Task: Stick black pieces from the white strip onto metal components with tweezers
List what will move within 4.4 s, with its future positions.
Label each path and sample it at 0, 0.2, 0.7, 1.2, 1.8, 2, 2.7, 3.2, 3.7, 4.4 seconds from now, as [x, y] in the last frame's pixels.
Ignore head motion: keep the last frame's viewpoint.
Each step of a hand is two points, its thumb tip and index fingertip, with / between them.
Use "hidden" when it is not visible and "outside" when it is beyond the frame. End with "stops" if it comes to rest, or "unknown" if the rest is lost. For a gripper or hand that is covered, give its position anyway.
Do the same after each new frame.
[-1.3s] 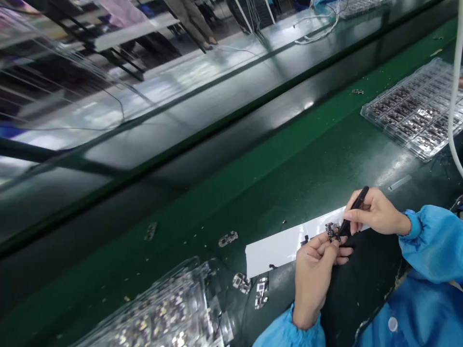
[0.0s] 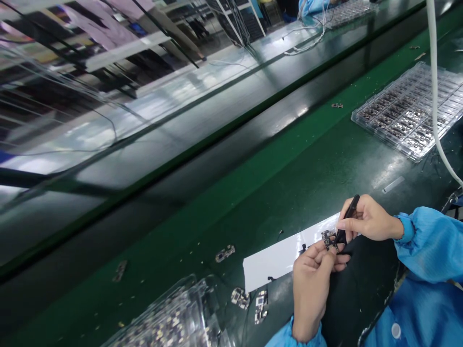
black tweezers: [348, 216] [349, 217] [349, 216] [361, 202] [360, 199] [365, 207] stops
small metal component: [329, 239] [330, 240] [330, 241] [311, 242] [219, 192] stops
left hand: [337, 245]/[338, 243] [337, 247]/[339, 245] [336, 248]/[337, 248] [324, 243]/[323, 247] [196, 221]/[188, 214] [325, 269]/[327, 255] [357, 257]/[356, 240] stops
right hand: [334, 232]/[341, 225] [334, 236]/[341, 229] [335, 232]/[340, 227] [346, 209]/[348, 210] [346, 211]/[345, 207] [354, 217]/[354, 215] [355, 220]/[359, 215] stops

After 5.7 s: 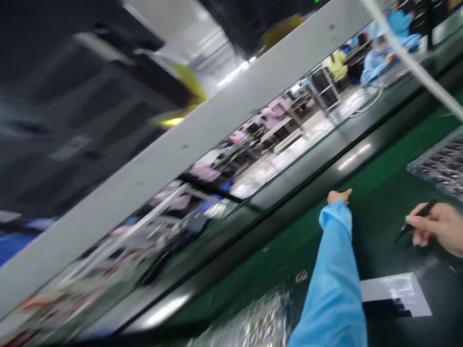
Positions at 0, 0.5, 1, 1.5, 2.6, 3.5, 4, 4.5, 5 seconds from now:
black tweezers: [417, 218] [410, 230] [403, 244] [395, 272] [397, 277] [428, 248] outside outside outside
small metal component: hidden hidden [361, 306] [373, 304] [369, 314] [320, 240] stops
left hand: [347, 189]/[345, 194] [338, 204]/[341, 207] [383, 302]/[385, 294] [391, 304]/[391, 293] [385, 298]/[391, 301] [311, 232]/[307, 228] [458, 309]/[459, 287] [454, 290]/[449, 265] [451, 257]/[454, 263]

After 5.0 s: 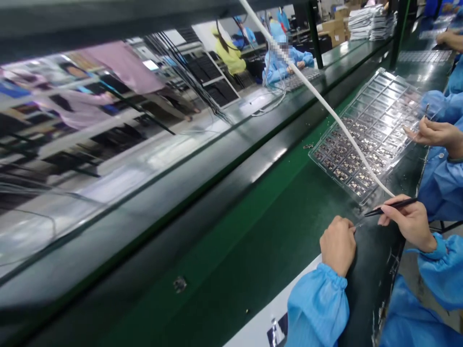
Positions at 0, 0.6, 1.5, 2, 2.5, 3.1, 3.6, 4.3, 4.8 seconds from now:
black tweezers: [391, 207] [372, 216] [373, 233] [338, 254] [328, 257] [327, 257] [316, 219] [316, 188] [317, 192]
left hand: [352, 227]/[355, 231] [340, 234]/[345, 240] [357, 250]/[358, 245] [333, 325]/[333, 310] [332, 313]/[331, 292] [331, 313]/[332, 291] [313, 295]/[315, 277] unknown
right hand: [382, 206]/[384, 206] [361, 221]/[354, 211] [368, 237]/[359, 228] [328, 270]/[331, 262] [318, 278]/[326, 264] [317, 277]/[326, 266] [304, 227]/[313, 227] [299, 204]/[305, 202] [303, 200]/[311, 201]

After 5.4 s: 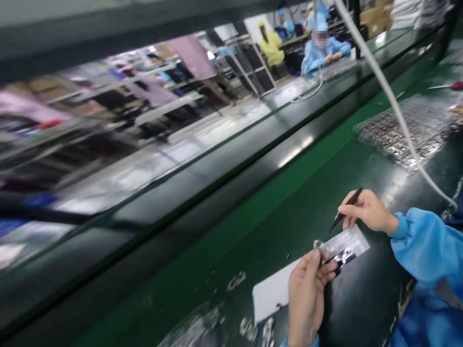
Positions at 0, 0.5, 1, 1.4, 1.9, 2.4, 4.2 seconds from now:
black tweezers: [347, 208] [332, 227] [331, 231] [332, 231] [333, 235] [344, 223] [345, 225]
small metal component: [318, 248] [319, 250] [319, 250] [319, 250] [317, 252] [318, 251] [202, 253]
left hand: [320, 254]/[320, 256] [323, 255]/[320, 248] [325, 257]/[320, 248] [324, 255]/[322, 248] [322, 256]/[320, 250] [319, 257]/[317, 255] [230, 264]/[228, 267]
right hand: [333, 211]/[338, 213] [320, 232]/[329, 230] [318, 237]/[327, 235] [319, 238]/[328, 236] [323, 243]/[326, 244] [333, 229]/[332, 229] [337, 235]/[336, 235]

